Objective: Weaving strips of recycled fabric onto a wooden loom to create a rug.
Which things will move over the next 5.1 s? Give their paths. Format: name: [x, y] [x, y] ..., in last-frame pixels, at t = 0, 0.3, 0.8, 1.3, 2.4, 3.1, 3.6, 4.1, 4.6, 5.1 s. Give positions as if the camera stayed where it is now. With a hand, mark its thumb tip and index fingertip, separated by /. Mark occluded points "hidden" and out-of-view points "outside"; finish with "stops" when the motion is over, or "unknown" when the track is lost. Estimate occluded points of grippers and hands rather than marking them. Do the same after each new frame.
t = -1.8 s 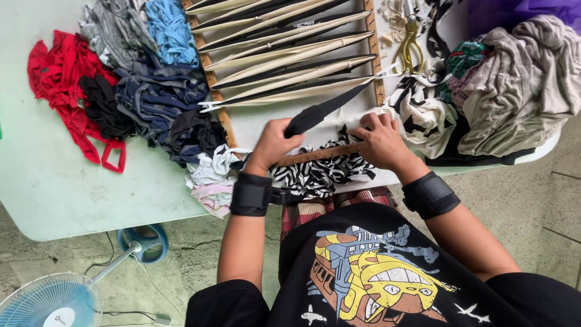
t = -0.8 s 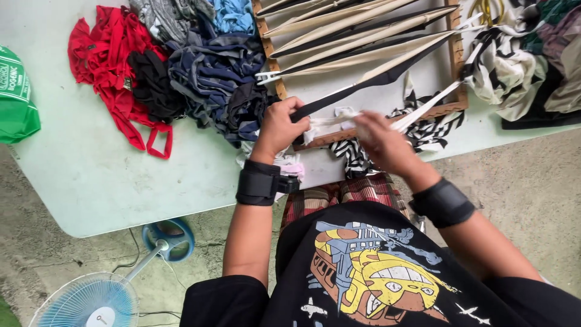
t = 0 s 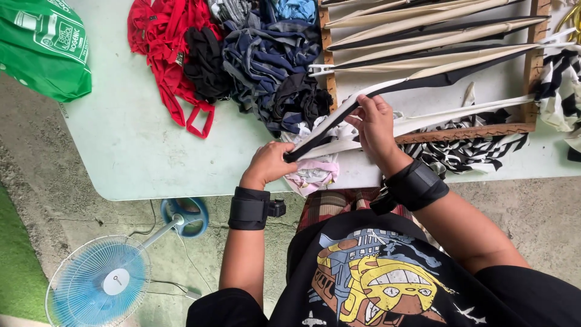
black fabric strip: [372, 95] [395, 93] [406, 97] [403, 104] [401, 95] [343, 149] stops
cream fabric strip: [404, 124] [405, 121] [418, 128] [422, 132] [425, 135] [438, 132] [449, 129] stops
dark fabric scraps: [300, 98] [303, 96] [288, 116] [278, 128] stops
left hand: [300, 166]/[295, 154] [321, 120]/[324, 115] [294, 132]/[292, 134] [348, 104]/[345, 103] [339, 112]/[331, 111] [330, 105]/[327, 111] [329, 104]/[330, 110] [331, 110]/[331, 110] [333, 110]/[329, 106] [321, 114]/[327, 110]
right hand: [362, 95]/[358, 100] [367, 101]/[364, 101] [352, 113]/[342, 110] [335, 123]/[330, 137] [323, 141]/[330, 124] [350, 107]/[348, 99] [349, 105]/[348, 100] [352, 106]/[346, 103] [350, 107]/[344, 103] [347, 108]/[339, 103]

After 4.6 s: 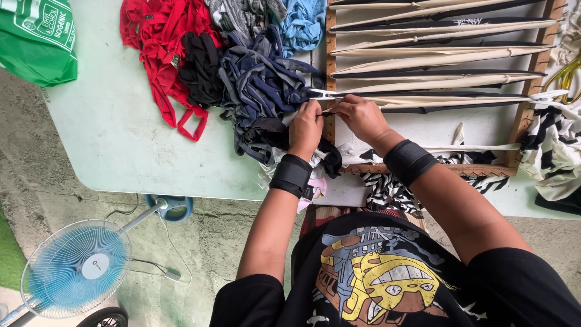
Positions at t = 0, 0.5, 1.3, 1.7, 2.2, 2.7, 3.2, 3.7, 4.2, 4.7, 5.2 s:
black fabric strip: [331, 156] [331, 154] [331, 156] [332, 154] [330, 151] [333, 155] [334, 153] [332, 152] [332, 146] [344, 129] [344, 156]
cream fabric strip: [434, 148] [434, 147] [433, 143] [441, 141] [446, 144] [449, 149] [447, 144] [448, 144] [436, 137] [422, 137] [419, 144]
white clothespin: [322, 94] [322, 94] [322, 94] [322, 94] [320, 92] [327, 100] [319, 113] [330, 113] stops
white fabric scrap: [316, 162] [316, 162] [316, 162] [316, 162] [316, 162] [316, 162] [316, 162] [316, 162] [316, 162] [316, 162] [325, 153]
left hand: [323, 117]/[319, 112] [311, 119]/[316, 115] [336, 126]/[335, 128] [337, 125]/[333, 132] [326, 112]/[326, 109] [321, 102]/[325, 91] [314, 117]/[316, 105] [322, 108]/[328, 102] [320, 133]/[318, 126] [349, 164]/[352, 154] [326, 143]/[325, 134]
right hand: [339, 115]/[333, 111] [336, 116]/[329, 110] [336, 112]/[338, 106] [334, 117]/[340, 115] [342, 116]/[341, 110] [345, 114]/[348, 108] [346, 110]/[350, 105] [347, 115]/[349, 107] [342, 117]/[353, 114] [349, 133]/[351, 128] [354, 146]/[356, 143]

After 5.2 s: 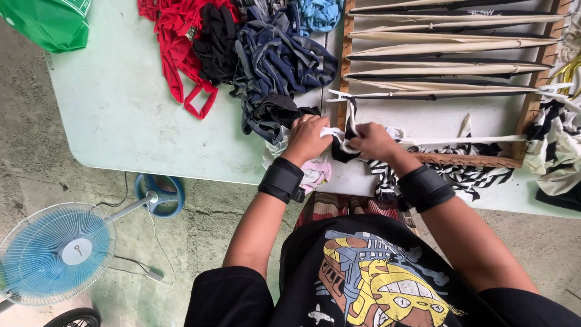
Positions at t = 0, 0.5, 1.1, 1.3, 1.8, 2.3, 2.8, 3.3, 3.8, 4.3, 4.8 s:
black fabric strip: [343, 150] [351, 143] [335, 125] [333, 122] [329, 124] [319, 118] [313, 144] [337, 158] stops
cream fabric strip: [418, 142] [413, 151] [397, 108] [387, 110] [381, 134] [395, 140] [353, 115] [351, 127] [345, 135] [379, 143] [379, 143]
white fabric scrap: [330, 134] [334, 135] [283, 145] [283, 145] [283, 145] [283, 145] [283, 145] [333, 112] [336, 108] [333, 101] [325, 113]
left hand: [326, 136]/[325, 127] [342, 131]/[340, 127] [276, 127]/[274, 119] [288, 127]/[286, 120] [325, 131]/[323, 124] [282, 126]/[284, 122] [265, 141]/[262, 119] [330, 133]/[335, 132] [337, 109]/[339, 102] [318, 101]/[319, 86] [318, 105]/[315, 107]
right hand: [353, 141]/[355, 139] [359, 146]/[347, 145] [414, 113]/[404, 116] [402, 113]/[400, 104] [335, 131]/[337, 116] [351, 114]/[352, 111] [353, 148]/[350, 139] [362, 130]/[346, 125] [347, 127]/[348, 111] [357, 120]/[358, 119] [344, 123]/[342, 110]

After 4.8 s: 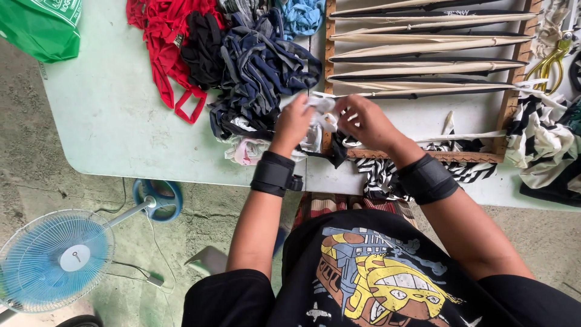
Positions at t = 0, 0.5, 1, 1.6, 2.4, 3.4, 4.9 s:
black fabric strip: [336, 154] [327, 157] [326, 152] [315, 107] [440, 135] [406, 134] [494, 136]
cream fabric strip: [359, 138] [359, 138] [359, 138] [359, 138] [359, 138] [439, 122] [557, 116]
white fabric scrap: [320, 113] [292, 128] [301, 122] stops
left hand: [313, 106]/[310, 108] [284, 125]/[280, 107] [309, 144]/[309, 145] [221, 99]/[221, 94] [325, 144]/[304, 145] [388, 148]/[388, 127] [457, 152]/[466, 144]
right hand: [339, 123]/[337, 110] [335, 172]/[328, 157] [328, 172]/[324, 149] [402, 108]/[398, 121] [524, 125]/[523, 138] [410, 147]/[408, 138] [485, 143]/[469, 131]

